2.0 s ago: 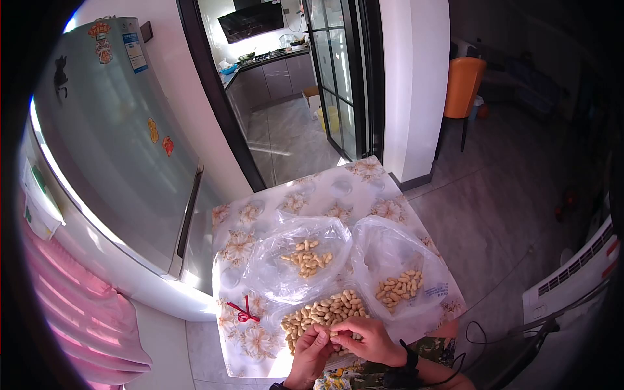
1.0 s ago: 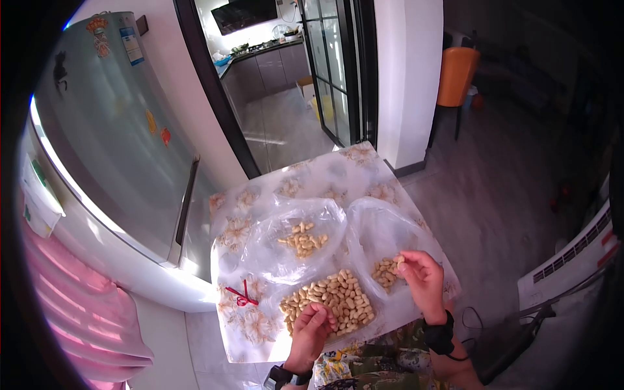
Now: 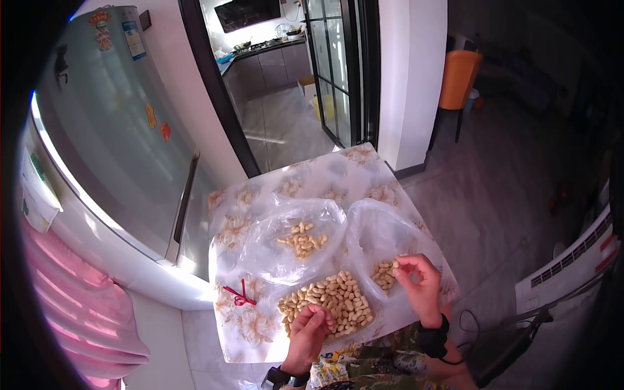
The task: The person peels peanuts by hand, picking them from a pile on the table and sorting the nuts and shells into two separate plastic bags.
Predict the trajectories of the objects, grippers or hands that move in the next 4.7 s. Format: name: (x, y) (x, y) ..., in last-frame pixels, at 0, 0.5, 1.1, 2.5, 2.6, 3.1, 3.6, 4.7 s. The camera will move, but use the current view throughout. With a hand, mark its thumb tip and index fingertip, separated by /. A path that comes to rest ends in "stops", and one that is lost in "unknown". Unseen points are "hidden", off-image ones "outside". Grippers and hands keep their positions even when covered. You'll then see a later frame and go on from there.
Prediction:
left hand: (320, 311)/(321, 312) (320, 325)/(316, 312) (327, 331)/(319, 299) (313, 313)/(320, 307) (313, 312)/(321, 306) (318, 311)/(323, 307) (318, 314)/(319, 314) (323, 316)/(323, 315)
right hand: (397, 271)/(400, 262) (337, 324)/(331, 300) (333, 331)/(325, 302) (324, 320)/(317, 305) (326, 316)/(320, 303) (326, 317)/(324, 304) (331, 315)/(331, 307) (334, 319)/(335, 312)

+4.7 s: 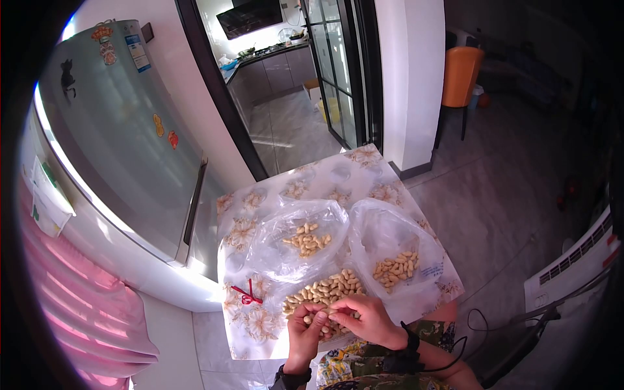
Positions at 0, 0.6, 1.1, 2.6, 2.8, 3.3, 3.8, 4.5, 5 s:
peanut in shell: (329, 311) (327, 315) (325, 261) hidden hidden hidden hidden hidden hidden
peanut in shell: hidden hidden hidden (325, 313) (326, 314) (329, 313) (332, 309) (379, 271) (400, 263)
peanut in shell: (307, 319) (313, 323) (309, 316) (308, 323) (308, 325) (311, 320) (315, 320) (316, 307) (318, 306)
right hand: (333, 315)/(334, 308) (332, 316)/(335, 313) (331, 265)/(331, 256) (332, 316)/(331, 309) (333, 315)/(334, 309) (335, 316)/(337, 313) (336, 319)/(334, 311) (379, 279)/(380, 269) (404, 264)/(408, 257)

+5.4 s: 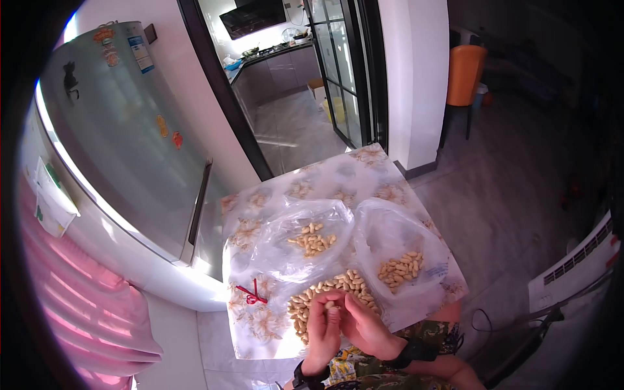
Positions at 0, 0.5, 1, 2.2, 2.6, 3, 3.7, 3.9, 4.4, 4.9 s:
peanut in shell: (330, 305) (321, 307) (326, 314) (333, 308) (329, 313) (328, 312) (329, 314) (328, 314) (329, 310) (320, 241)
left hand: (334, 305)/(335, 297) (327, 308)/(328, 298) (325, 316)/(323, 314) (330, 312)/(330, 311) (332, 314)/(330, 308) (325, 312)/(327, 308) (328, 315)/(325, 310) (326, 315)/(323, 311) (324, 311)/(322, 307) (321, 310)/(320, 306)
right hand: (349, 296)/(331, 294) (345, 298)/(334, 298) (334, 316)/(328, 308) (337, 313)/(334, 308) (334, 315)/(335, 313) (335, 316)/(334, 313) (335, 315)/(333, 311) (333, 316)/(332, 312) (337, 312)/(335, 308) (329, 238)/(324, 233)

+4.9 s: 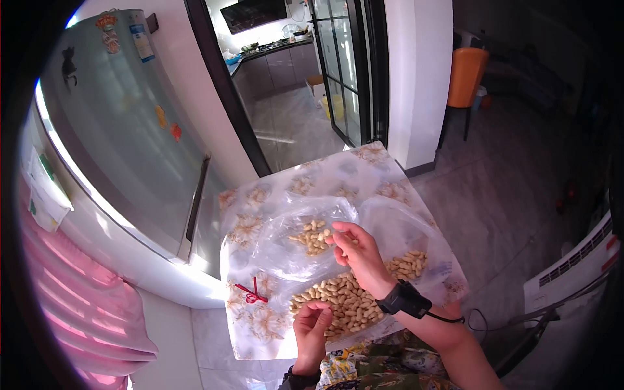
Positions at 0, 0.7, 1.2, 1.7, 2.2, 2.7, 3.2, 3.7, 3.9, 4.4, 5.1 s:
peanut in shell: hidden hidden (338, 304) (333, 310) (332, 312) (331, 313) (331, 314) (332, 314) (333, 313) (356, 288) hidden
left hand: (327, 310)/(327, 306) (339, 310)/(335, 303) (332, 309)/(332, 304) (333, 312)/(329, 308) (333, 313)/(329, 309) (332, 313)/(329, 309) (330, 314)/(329, 311) (329, 315)/(327, 312) (330, 313)/(329, 310) (324, 306)/(325, 300) (351, 319)/(343, 307)
right hand: (338, 236)/(332, 231) (343, 297)/(330, 290) (339, 311)/(333, 306) (340, 310)/(338, 307) (341, 311)/(341, 314) (337, 315)/(336, 312) (336, 317)/(334, 312) (336, 319)/(332, 313) (336, 318)/(335, 313) (364, 292)/(360, 292) (362, 287)/(346, 287)

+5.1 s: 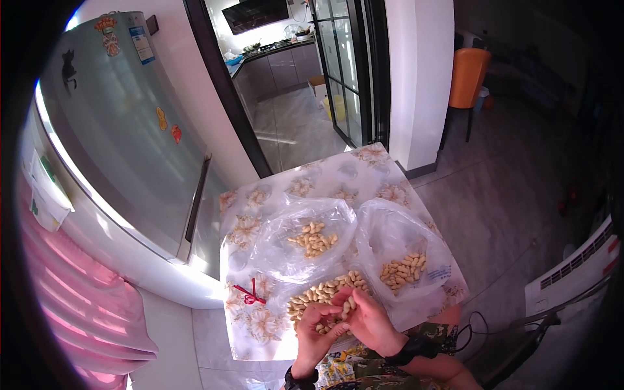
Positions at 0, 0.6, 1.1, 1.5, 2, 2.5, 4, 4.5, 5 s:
peanut in shell: (346, 307) hidden hidden hidden (328, 317) (330, 315) (335, 310) (339, 267) hidden
left hand: (347, 322)/(339, 310) (334, 315)/(329, 307) (346, 320)/(341, 311) (338, 317)/(339, 312) (327, 317)/(325, 317) (327, 319)/(326, 314) (328, 318)/(328, 317) (325, 318)/(325, 319) (319, 323)/(318, 322)
right hand: (358, 290)/(342, 290) (344, 306)/(333, 297) (343, 306)/(332, 298) (338, 315)/(328, 299) (334, 324)/(330, 317) (336, 320)/(336, 315) (343, 313)/(341, 310) (347, 271)/(346, 267) (329, 250)/(328, 236)

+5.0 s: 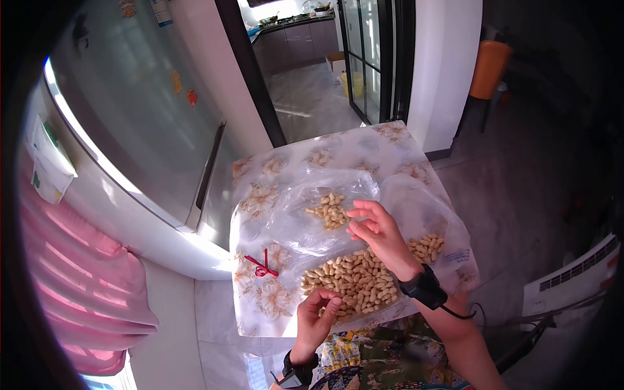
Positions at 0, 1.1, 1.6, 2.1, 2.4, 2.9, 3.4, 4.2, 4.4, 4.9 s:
handful of peanuts: hidden hidden (351, 297) (346, 287) (346, 286) (348, 283) (352, 293) (345, 297) stops
left hand: (339, 299)/(337, 298) (334, 310)/(332, 299) (347, 306)/(346, 288) (339, 289)/(347, 278) (323, 281)/(341, 274) (343, 293)/(344, 274) (353, 294)/(352, 286) (351, 294)/(352, 290) (346, 292)/(345, 290) (357, 299)/(353, 293)
right hand: (357, 222)/(355, 207) (362, 312)/(360, 285) (354, 306)/(353, 291) (358, 286)/(351, 279) (361, 285)/(351, 272) (362, 291)/(354, 271) (361, 293)/(356, 285) (362, 293)/(352, 286) (365, 287)/(356, 281) (359, 293)/(356, 291)

